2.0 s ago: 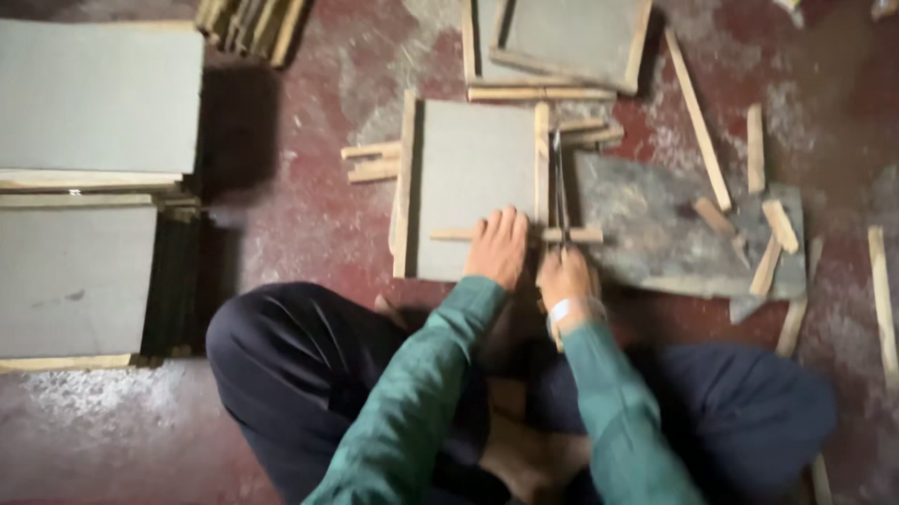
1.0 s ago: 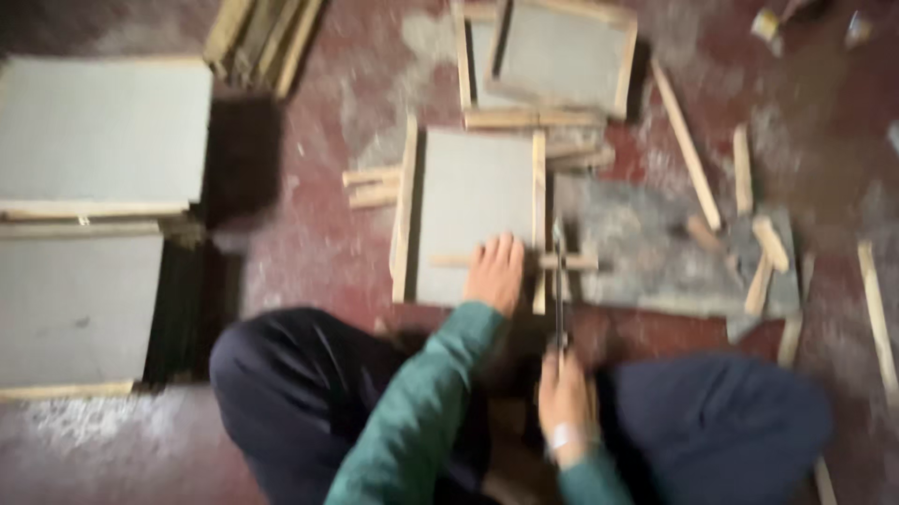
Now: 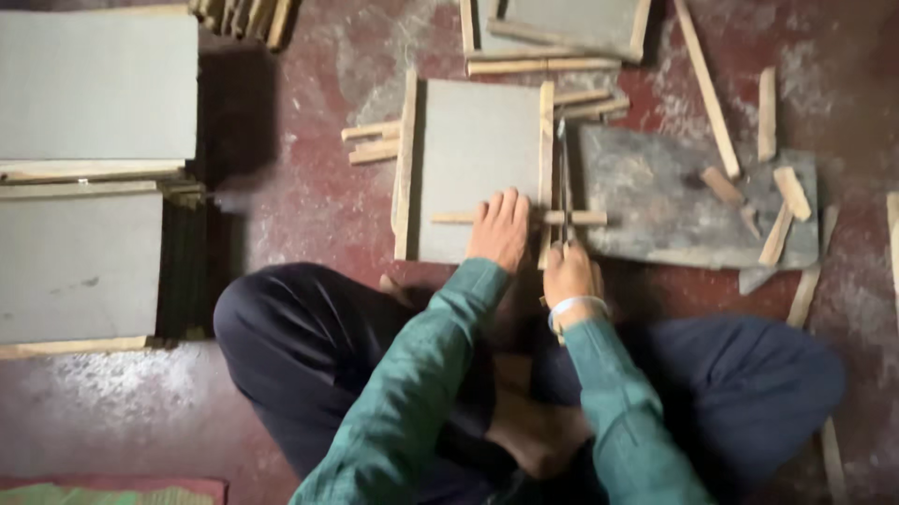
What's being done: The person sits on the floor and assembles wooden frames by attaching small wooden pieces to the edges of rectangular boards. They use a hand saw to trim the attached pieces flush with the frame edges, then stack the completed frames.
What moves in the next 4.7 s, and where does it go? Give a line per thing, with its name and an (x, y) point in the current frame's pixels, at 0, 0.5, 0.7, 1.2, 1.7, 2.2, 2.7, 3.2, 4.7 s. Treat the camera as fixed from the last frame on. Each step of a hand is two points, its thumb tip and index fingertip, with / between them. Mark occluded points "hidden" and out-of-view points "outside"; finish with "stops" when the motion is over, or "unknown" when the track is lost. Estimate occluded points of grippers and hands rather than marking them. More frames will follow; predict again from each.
hand saw with yellow handle: (566, 217) (572, 267) (570, 261) (570, 212) (568, 232) (565, 295) (567, 209) (696, 236) (769, 253)
grey board with wooden edging: (478, 171) (478, 171) (478, 171) (478, 171) (478, 171) (478, 171) (478, 171) (478, 171) (532, 200)
short wooden strip: (508, 217) (515, 227) (513, 221) (511, 213) (508, 221) (506, 234) (493, 199) (489, 216) (491, 264)
left hand: (519, 238)/(521, 208) (520, 227)/(522, 202) (520, 230)/(523, 202) (519, 236)/(521, 210) (518, 239)/(520, 212) (517, 221)/(517, 189) (514, 223)/(516, 191) (513, 225)/(514, 200) (411, 265)/(422, 240)
right hand: (555, 285)/(564, 273) (558, 293)/(566, 283) (557, 278)/(566, 271) (560, 282)/(573, 277) (559, 279)/(576, 268) (545, 290)/(551, 283) (553, 251)/(564, 253) (651, 255)/(672, 249) (550, 277)/(553, 256)

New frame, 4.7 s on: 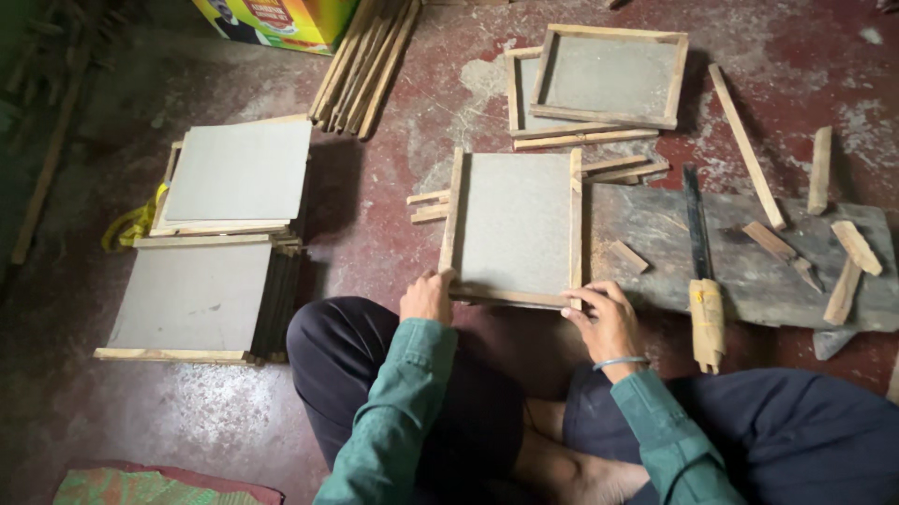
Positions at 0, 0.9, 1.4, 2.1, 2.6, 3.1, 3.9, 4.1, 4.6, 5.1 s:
grey board with wooden edging: (514, 227) (534, 229) (534, 215) (519, 246) (544, 247) (565, 239) (540, 232) (538, 219) (539, 217) (549, 232)
short wooden strip: (511, 297) (522, 298) (522, 287) (459, 293) (461, 235) (543, 160) (551, 149) (547, 140) (539, 136) (550, 148)
small wooden offcut: (629, 257) (629, 257) (625, 235) hidden hidden hidden hidden hidden hidden hidden
left hand: (444, 296)/(454, 276) (456, 289)/(465, 277) (551, 306)/(550, 322) (495, 331)/(491, 331) (457, 290)/(430, 290) (508, 288)/(487, 272) (504, 165)/(501, 142) (501, 150)/(503, 144) (492, 152)/(493, 148) (488, 233)/(471, 199)
right hand: (565, 311)/(567, 292) (575, 321)/(578, 296) (622, 249)/(625, 224) (658, 239)/(634, 207) (615, 324)/(620, 310) (520, 327)/(520, 304) (599, 178)/(604, 162) (598, 171)/(602, 161) (584, 166)/(592, 137) (717, 400)/(727, 381)

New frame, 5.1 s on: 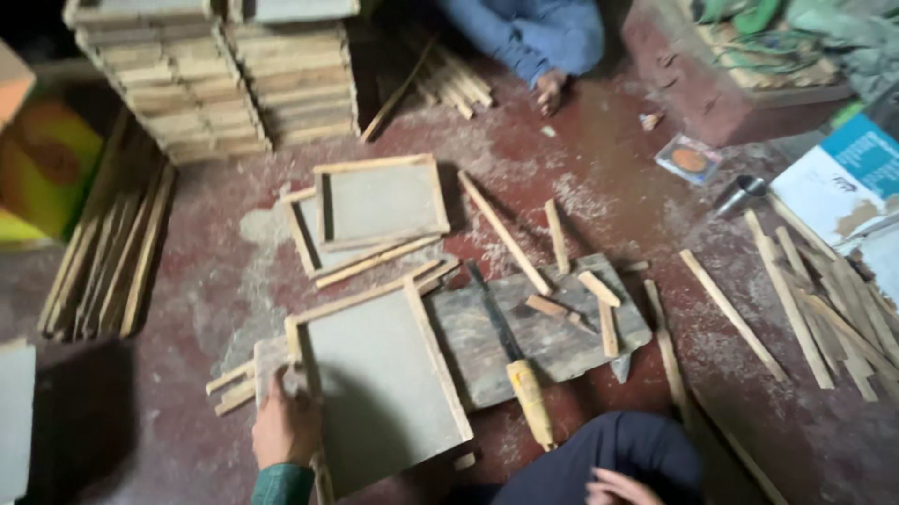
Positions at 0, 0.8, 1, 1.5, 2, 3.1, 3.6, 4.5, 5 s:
grey board with wooden edging: (379, 386) (359, 366) (356, 354) (367, 363) (333, 370) (361, 386) (350, 378) (362, 364) (356, 364)
short wooden strip: (348, 300) (299, 304) (294, 298) (320, 297) (274, 297) (300, 327) (302, 315) (324, 297) (317, 300)
pale wooden strip: (558, 236) (558, 236) (548, 220) (585, 242) (508, 328) (421, 435) (399, 435) (401, 428) (394, 427)
left hand: (317, 400)/(284, 367) (312, 399)/(266, 383) (314, 392)/(255, 373) (312, 395)/(258, 372) (500, 477)/(504, 462) (328, 472)/(312, 460) (310, 458)/(305, 449) (312, 441)/(301, 430) (311, 445)/(299, 430)
right hand: (589, 467)/(588, 442) (572, 273)/(574, 248) (542, 257)/(547, 243) (603, 342)/(587, 325) (509, 475)/(494, 433) (468, 421)/(456, 406) (448, 425)/(437, 409) (439, 413)/(433, 402) (438, 411)/(432, 401)

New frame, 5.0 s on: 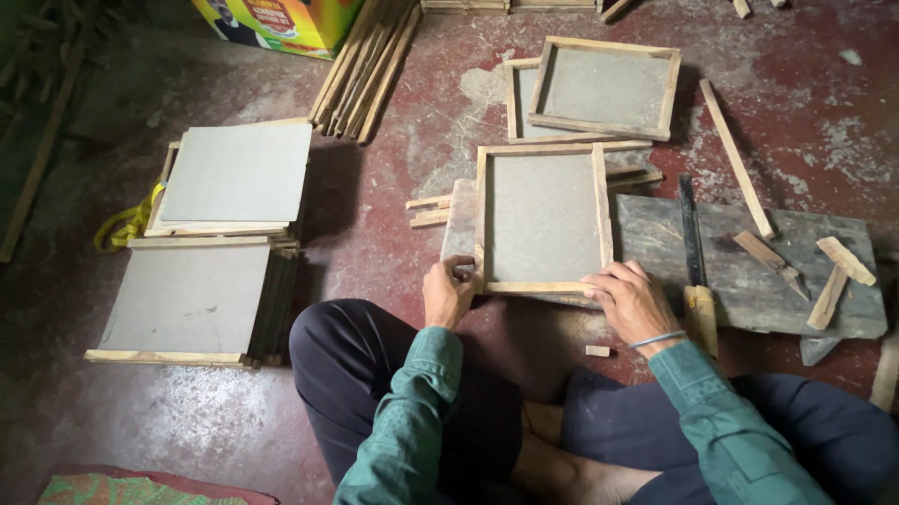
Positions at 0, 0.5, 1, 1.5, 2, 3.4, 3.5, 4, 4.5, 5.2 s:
pale wooden strip: (548, 288) (547, 286) (551, 288) (564, 288) stops
left hand: (479, 272)/(472, 260) (477, 270)/(470, 258) (476, 269)/(472, 256) (500, 295)/(495, 274) (490, 296)/(490, 282) (485, 295)/(487, 283) (484, 295)/(487, 283) (481, 293)/(486, 276) (476, 291)/(486, 276) (489, 295)/(489, 277)
right hand: (591, 292)/(588, 282) (590, 295)/(585, 283) (590, 296)/(590, 276) (620, 299)/(618, 280) stops

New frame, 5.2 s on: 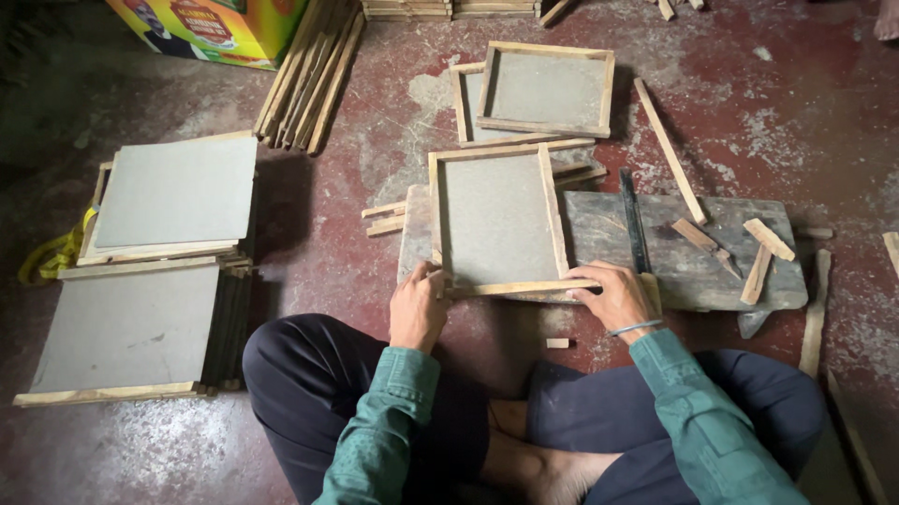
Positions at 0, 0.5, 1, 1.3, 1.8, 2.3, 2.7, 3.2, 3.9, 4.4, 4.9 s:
hand saw with yellow handle: (641, 257) (641, 257) (641, 257) (641, 257) (641, 257) (641, 257) (641, 257) (641, 257) (634, 245) (557, 269) (546, 265)
grey board with wooden edging: (497, 219) (504, 225) (504, 230) (507, 232) (490, 210) (491, 205) (491, 208) (490, 206) (482, 201) stops
short wooden strip: (487, 151) (502, 154) (508, 157) (510, 159) (477, 143) (479, 139) (479, 142) (479, 140) (471, 137) stops
pale wooden strip: (523, 286) (528, 298) (524, 307) (521, 309) (517, 279) (515, 275) (513, 278) (515, 275) (518, 268) (513, 269) (510, 269)
left hand: (450, 298)/(449, 280) (449, 296)/(448, 287) (443, 297)/(448, 290) (440, 295)/(445, 288) (440, 284)/(445, 275) (440, 284)/(442, 272) (434, 287)/(442, 262) (528, 287)/(530, 264) (532, 282)/(529, 263) (528, 275)/(525, 264) (526, 275)/(523, 266)
right hand: (570, 293)/(569, 276) (570, 308)/(575, 293) (566, 323)/(571, 306) (560, 325)/(568, 309) (562, 285)/(569, 267) (561, 287)/(565, 264) (560, 288)/(564, 267) (565, 281)/(566, 250) (625, 285)/(654, 258) (560, 302)/(564, 301) (552, 301)/(558, 299)

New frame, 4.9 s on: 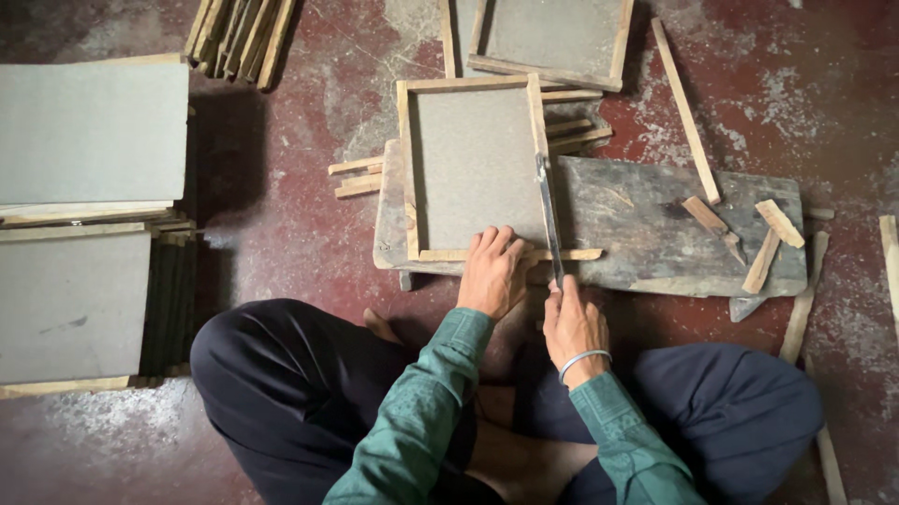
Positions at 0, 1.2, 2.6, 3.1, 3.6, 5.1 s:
hand saw with yellow handle: (555, 255) (562, 247) (548, 256) (557, 252) (554, 269) (586, 338)
right hand: (553, 290)/(558, 286) (553, 279)/(559, 279) (544, 285)/(555, 277) (547, 290)/(557, 284) (546, 304)/(556, 294) (575, 362)/(573, 364)

